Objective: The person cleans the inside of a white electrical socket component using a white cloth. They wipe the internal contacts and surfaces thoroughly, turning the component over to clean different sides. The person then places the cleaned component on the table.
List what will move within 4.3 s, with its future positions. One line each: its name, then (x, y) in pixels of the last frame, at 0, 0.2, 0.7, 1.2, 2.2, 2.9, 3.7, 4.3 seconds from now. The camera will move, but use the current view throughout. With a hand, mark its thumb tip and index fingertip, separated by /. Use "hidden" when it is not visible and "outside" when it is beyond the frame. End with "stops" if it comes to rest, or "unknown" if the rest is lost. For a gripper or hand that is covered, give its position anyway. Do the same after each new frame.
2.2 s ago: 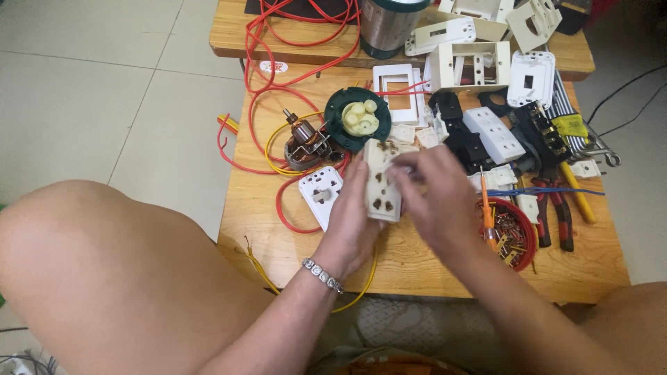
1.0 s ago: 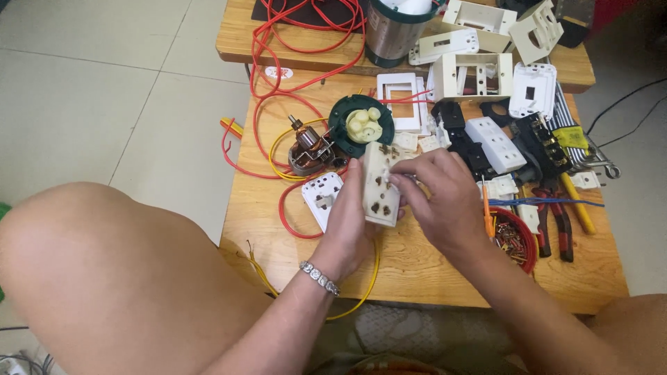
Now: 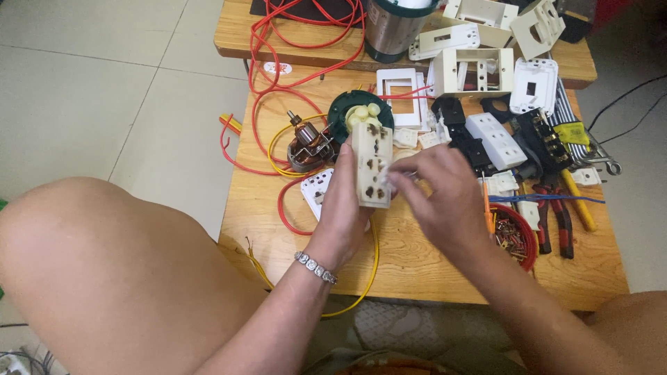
small white cloth: (385, 178) (371, 180) (368, 181) (371, 186) (368, 193) (385, 194) (370, 181) (365, 187)
right hand: (398, 176)/(397, 171) (375, 179)/(373, 173) (373, 182)/(370, 175) (375, 181)/(371, 173) (374, 186)/(370, 181) (389, 190)/(387, 184) (376, 185)/(374, 169) (376, 185)/(368, 175)

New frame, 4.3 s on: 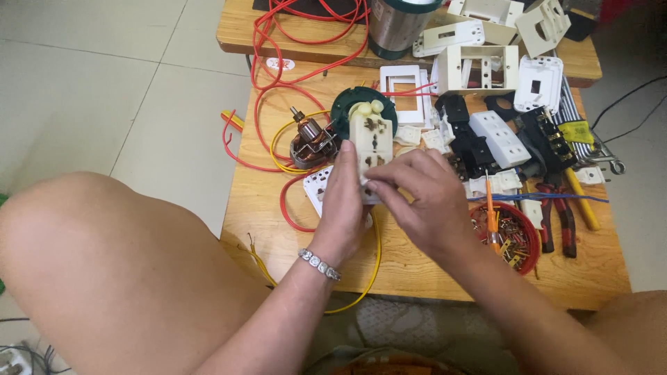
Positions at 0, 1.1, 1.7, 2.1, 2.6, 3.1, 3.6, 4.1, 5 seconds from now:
scorched white socket cover: (372, 157) (378, 159) (382, 159) (360, 132) (370, 137) (375, 130) (378, 126) (384, 122) (379, 115)
small white cloth: (366, 184) (378, 173) (384, 172) (406, 167) (386, 179) (404, 169) (394, 170) (410, 181) (397, 177)
left hand: (349, 131)/(360, 140) (345, 143)/(358, 145) (357, 142)/(372, 142) (327, 118)/(366, 116) (340, 127)/(379, 129) (345, 115)/(379, 117) (348, 111)/(380, 116) (355, 113)/(383, 106) (350, 111)/(372, 96)
right hand: (377, 183)/(368, 173) (385, 175)/(384, 165) (394, 175)/(392, 167) (414, 174)/(416, 163) (399, 182)/(397, 174) (410, 171)/(411, 163) (394, 175)/(402, 174) (405, 165)/(412, 171) (396, 163)/(397, 164)

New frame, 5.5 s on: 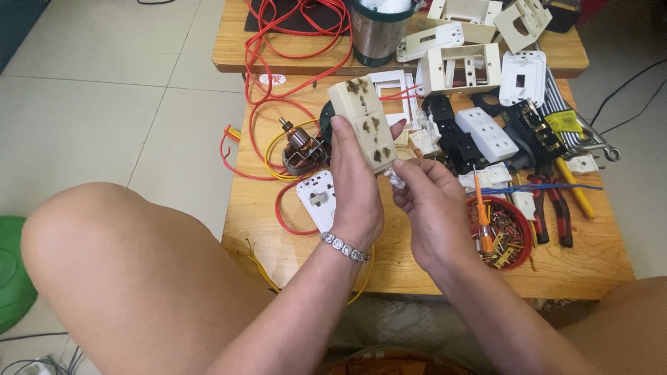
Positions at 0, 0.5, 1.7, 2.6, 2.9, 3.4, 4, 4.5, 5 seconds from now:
scorched white socket cover: (364, 124) (362, 124) (363, 128) (368, 137) (372, 137) (374, 139) (366, 133) (373, 134) (380, 134)
small white cloth: (395, 178) (391, 177) (383, 188) (397, 160) (406, 155) (406, 169) (396, 179) (403, 163) (408, 151)
left hand: (331, 117)/(359, 104) (330, 116)/(362, 105) (328, 125)/(368, 117) (332, 125)/(364, 119) (338, 122)/(367, 116) (341, 122)/(370, 120) (331, 120)/(367, 116) (338, 121)/(382, 115) (342, 122)/(381, 118)
right hand: (392, 160)/(403, 167) (392, 164)/(399, 168) (378, 176)/(384, 174) (407, 161)/(403, 151) (409, 162)/(407, 146) (403, 157)/(408, 154) (394, 167)/(400, 161) (411, 152)/(415, 143) (409, 157)/(408, 144)

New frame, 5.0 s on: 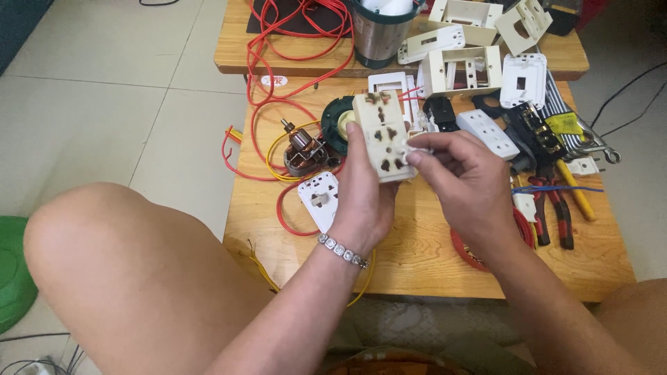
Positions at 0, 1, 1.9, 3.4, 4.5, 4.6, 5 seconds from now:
scorched white socket cover: (382, 135) (380, 136) (376, 137) (353, 165) (382, 181) (384, 177) (399, 175)
small white cloth: (411, 152) (386, 175) (392, 178) (433, 152) (399, 162) (401, 159) (430, 158)
left hand: (345, 123)/(383, 120) (353, 110)/(373, 107) (340, 124)/(387, 122) (371, 177)/(350, 157) (400, 192)/(387, 169) (399, 190)/(385, 169) (417, 183)/(399, 171)
right hand: (411, 158)/(411, 145) (389, 178)/(389, 167) (396, 178)/(397, 172) (437, 147)/(437, 147) (402, 162)/(404, 154) (409, 162)/(412, 153) (418, 165)/(420, 148)

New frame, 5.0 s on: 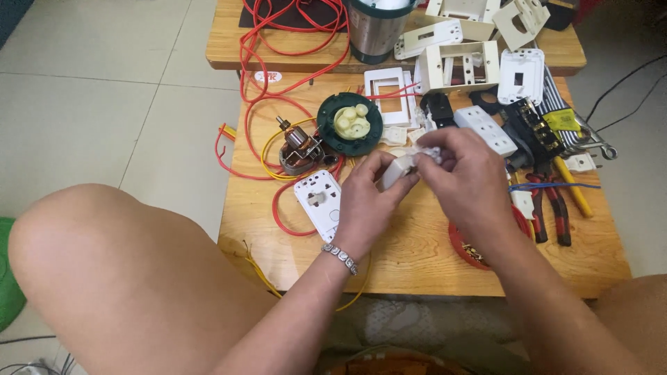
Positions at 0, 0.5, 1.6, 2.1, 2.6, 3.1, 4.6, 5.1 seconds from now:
scorched white socket cover: (398, 172) (387, 172) (397, 166) (395, 172) (394, 174) (394, 172) (387, 180) (388, 179)
small white cloth: (429, 155) (391, 162) (416, 145) (405, 161) (412, 161) (405, 159) (384, 174) (386, 173)
left hand: (417, 180)/(398, 169) (401, 183)/(390, 156) (403, 185)/(395, 167) (404, 189)/(397, 170) (403, 189)/(399, 172) (402, 189)/(399, 170) (397, 186)/(399, 169) (400, 183)/(401, 168)
right hand: (418, 162)/(420, 145) (404, 169)/(392, 153) (418, 150)/(423, 146) (411, 161)/(413, 152) (407, 165)/(409, 155) (415, 159)/(408, 147) (391, 181)/(386, 173) (393, 176)/(389, 165)

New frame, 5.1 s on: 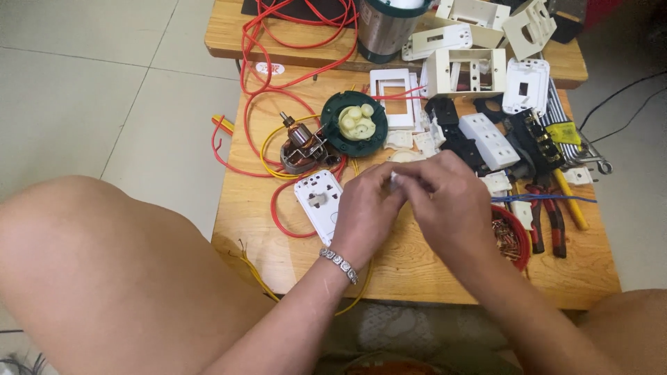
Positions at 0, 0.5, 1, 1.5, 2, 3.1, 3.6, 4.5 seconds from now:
scorched white socket cover: (396, 183) (399, 182) (407, 177) (407, 175) (395, 186) (392, 182) (393, 184) (401, 169)
small white cloth: (395, 177) (404, 171) (421, 159) (419, 161) (395, 178) (412, 168) (414, 169) (444, 156)
left hand: (408, 189)/(409, 173) (415, 194)/(409, 183) (414, 195)/(407, 183) (413, 195)/(409, 181) (408, 190)/(409, 177) (389, 201)/(379, 191) (390, 201)/(378, 194) (393, 186)/(379, 178)
right hand: (401, 181)/(398, 170) (409, 171)/(407, 162) (425, 161)/(424, 155) (426, 165)/(425, 157) (403, 182)/(398, 174) (416, 172)/(415, 169) (412, 173)/(416, 170) (449, 151)/(447, 147)

